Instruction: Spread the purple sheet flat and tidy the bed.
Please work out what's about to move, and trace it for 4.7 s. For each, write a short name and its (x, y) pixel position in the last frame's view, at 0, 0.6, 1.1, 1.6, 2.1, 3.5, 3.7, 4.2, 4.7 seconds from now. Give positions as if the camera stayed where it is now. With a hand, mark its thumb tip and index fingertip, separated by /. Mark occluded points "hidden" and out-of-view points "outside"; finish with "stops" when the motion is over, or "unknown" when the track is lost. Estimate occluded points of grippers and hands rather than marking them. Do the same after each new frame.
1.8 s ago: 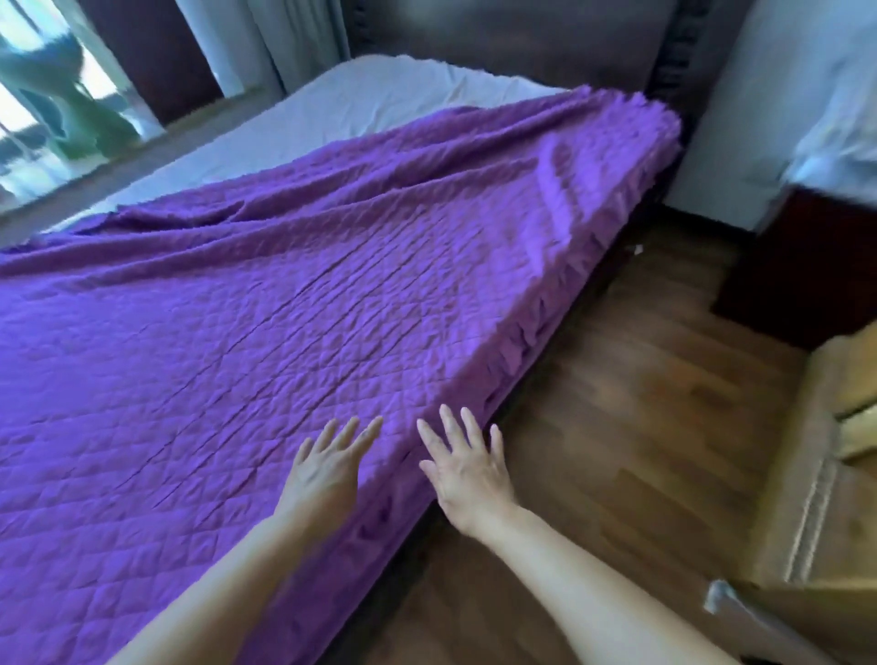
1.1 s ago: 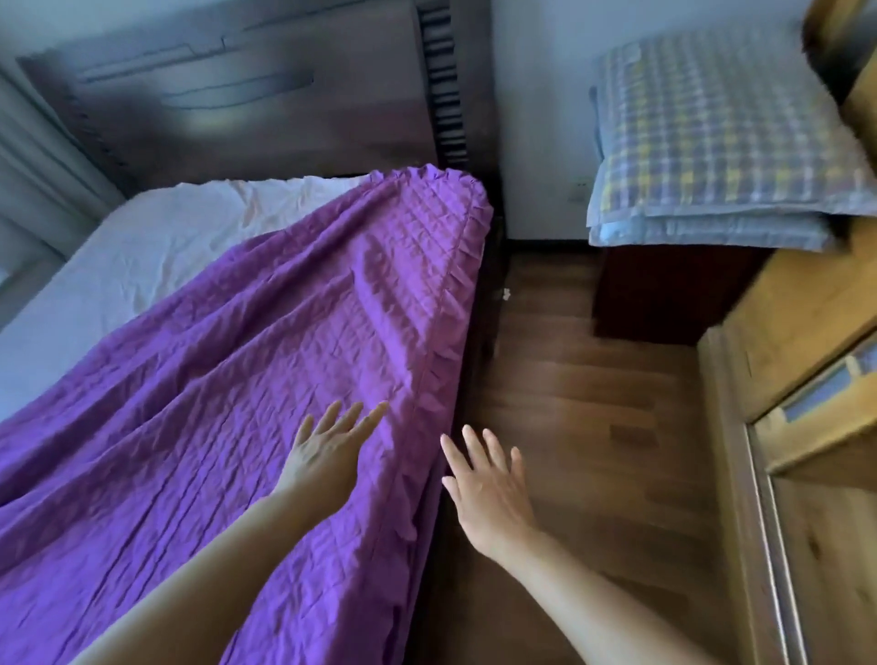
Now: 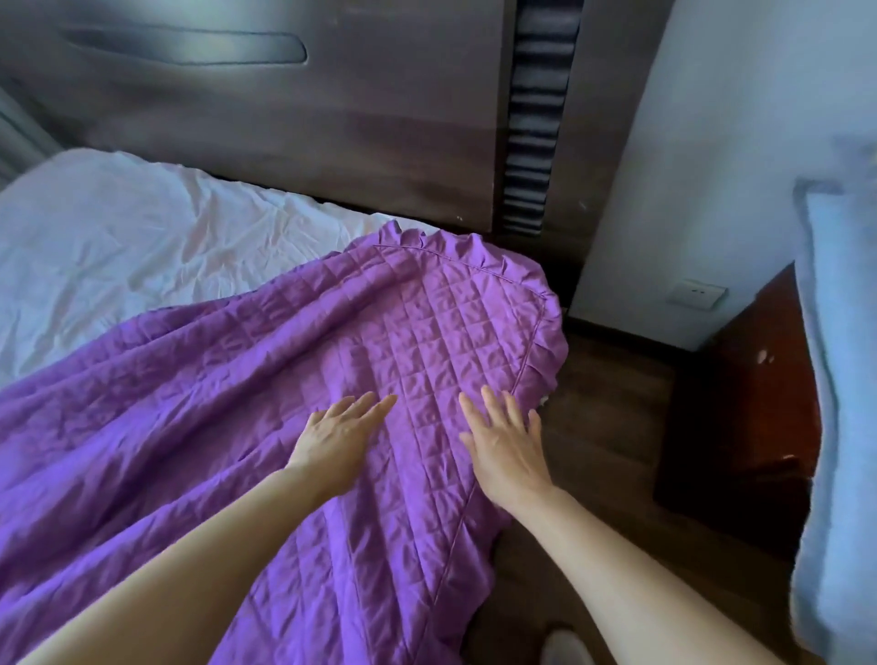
purple quilted sheet: (260, 404) (411, 333) (419, 299) (349, 295) outside stops
left hand: (351, 440)/(391, 380) (361, 258)/(370, 225) (360, 208)/(365, 204) (427, 270)/(426, 248) (394, 304)/(390, 276) unknown
right hand: (465, 426)/(464, 387) (509, 292)/(519, 276) (517, 240)/(517, 246) (493, 267)/(478, 250) (454, 282)/(466, 287) unknown

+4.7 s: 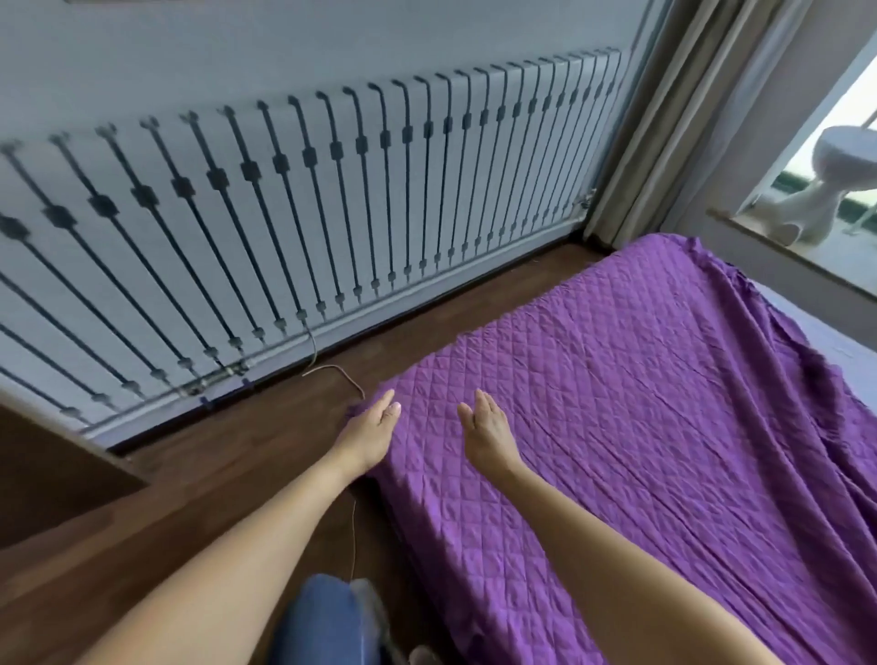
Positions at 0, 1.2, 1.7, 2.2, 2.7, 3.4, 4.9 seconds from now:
left hand: (398, 402)/(393, 388) (376, 198)/(386, 202) (485, 141)/(492, 150) (552, 118)/(558, 127) (605, 117)/(609, 125) (687, 114)/(688, 123) (859, 126)/(863, 139)
right hand: (463, 406)/(478, 391) (403, 214)/(419, 225) (507, 159)/(515, 173) (560, 129)/(572, 143) (618, 128)/(626, 142) (696, 124)/(697, 140) (853, 131)/(852, 148)

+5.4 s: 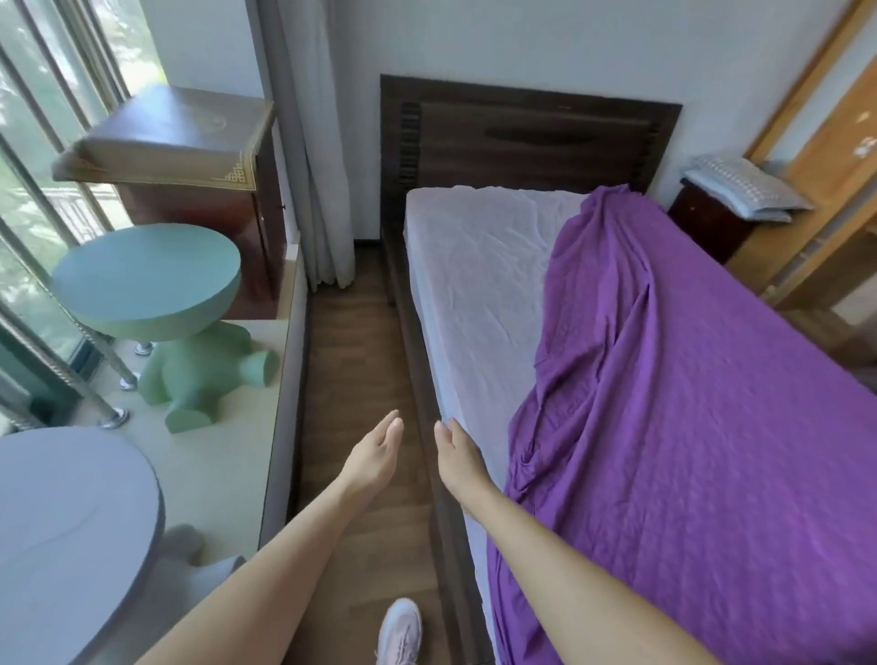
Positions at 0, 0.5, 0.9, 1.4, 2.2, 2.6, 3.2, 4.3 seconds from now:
purple quilted sheet: (692, 432) (692, 432) (692, 432) (692, 432) (692, 432) (692, 432) (692, 432) (605, 257)
left hand: (399, 418)/(396, 408) (431, 305)/(430, 305) (447, 265)/(447, 269) (443, 212)/(447, 218) (479, 176)/(482, 182) (470, 171)/(473, 178) (496, 179)/(499, 186) (522, 246)/(524, 249)
right hand: (440, 421)/(446, 416) (469, 319)/(474, 318) (477, 291)/(479, 303) (468, 229)/(480, 238) (501, 195)/(510, 205) (490, 188)/(498, 198) (514, 192)/(522, 201) (552, 282)/(551, 284)

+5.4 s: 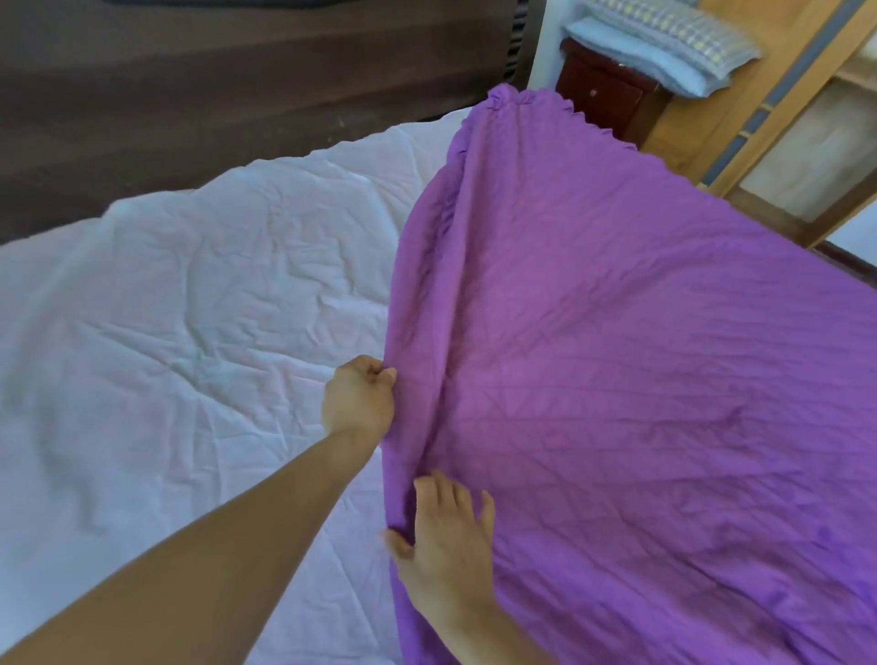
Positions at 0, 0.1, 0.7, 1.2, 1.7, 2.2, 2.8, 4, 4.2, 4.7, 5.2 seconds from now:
purple quilted sheet: (630, 384) (633, 389) (672, 409) (675, 406) (659, 401) (579, 373) (543, 363) (429, 323) (410, 309) (465, 322) (506, 327)
left hand: (386, 367)/(390, 373) (424, 383)/(434, 378) (444, 440)/(449, 415) (449, 421)/(463, 423) (442, 397)/(437, 420) (348, 444)/(346, 468) (378, 356)/(391, 374) (131, 309)/(133, 330) (177, 314)/(177, 327) (267, 365)/(277, 361) (261, 297)/(277, 299)
right hand: (381, 545)/(412, 509) (422, 504)/(432, 505) (517, 481)/(540, 474) (504, 485)/(506, 484) (471, 492)/(481, 484) (346, 395)/(377, 389) (393, 385)/(374, 376) (167, 434)/(219, 348) (213, 396)/(228, 356) (348, 365)/(338, 340) (393, 380)/(376, 348)

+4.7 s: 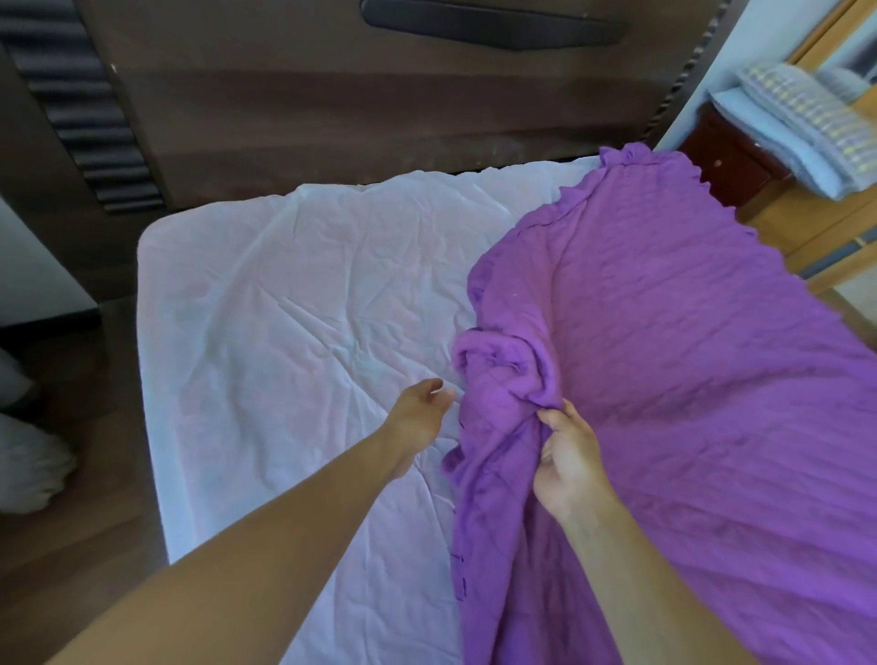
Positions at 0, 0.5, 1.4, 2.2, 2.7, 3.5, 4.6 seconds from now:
purple quilted sheet: (665, 418) (695, 430) (600, 320) (579, 282) (575, 279) (503, 224) (448, 214)
left hand: (452, 390)/(449, 384) (467, 333)/(473, 336) (413, 305)/(436, 303) (447, 290)/(446, 292) (342, 205)/(359, 202) (323, 191)/(335, 188) (214, 146)/(222, 141)
right hand: (529, 414)/(534, 393) (565, 438)/(563, 409) (438, 291)/(432, 294) (455, 297)/(442, 284) (447, 286)/(449, 305) (399, 229)/(388, 204) (227, 253)/(270, 274)

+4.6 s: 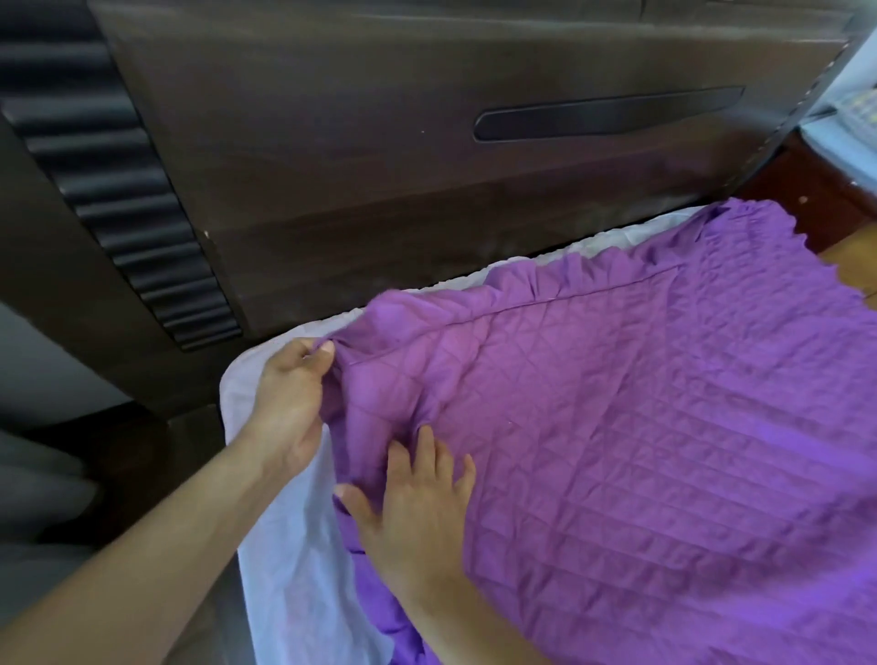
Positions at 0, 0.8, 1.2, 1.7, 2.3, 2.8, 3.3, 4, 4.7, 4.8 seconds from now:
purple quilted sheet: (630, 446) (702, 466) (679, 459) (702, 486) (770, 538) (820, 588) outside (841, 625) (819, 602) (808, 596)
left hand: (333, 343)/(347, 347) (479, 447)/(490, 463) (438, 420)/(447, 434) (522, 490)/(538, 478) (515, 453)/(511, 434) (568, 541)/(573, 511) (690, 628)/(705, 586) (593, 569)/(584, 526) (550, 497)/(565, 512) (520, 487)/(536, 499)
right hand: (354, 480)/(391, 476) (508, 495)/(488, 502) (521, 464)/(507, 478) (562, 485)/(520, 460) (593, 508)/(539, 485) (734, 609)/(695, 575) (744, 604)/(793, 555) outside/(706, 593) (682, 616)/(662, 552) (669, 606)/(639, 535)

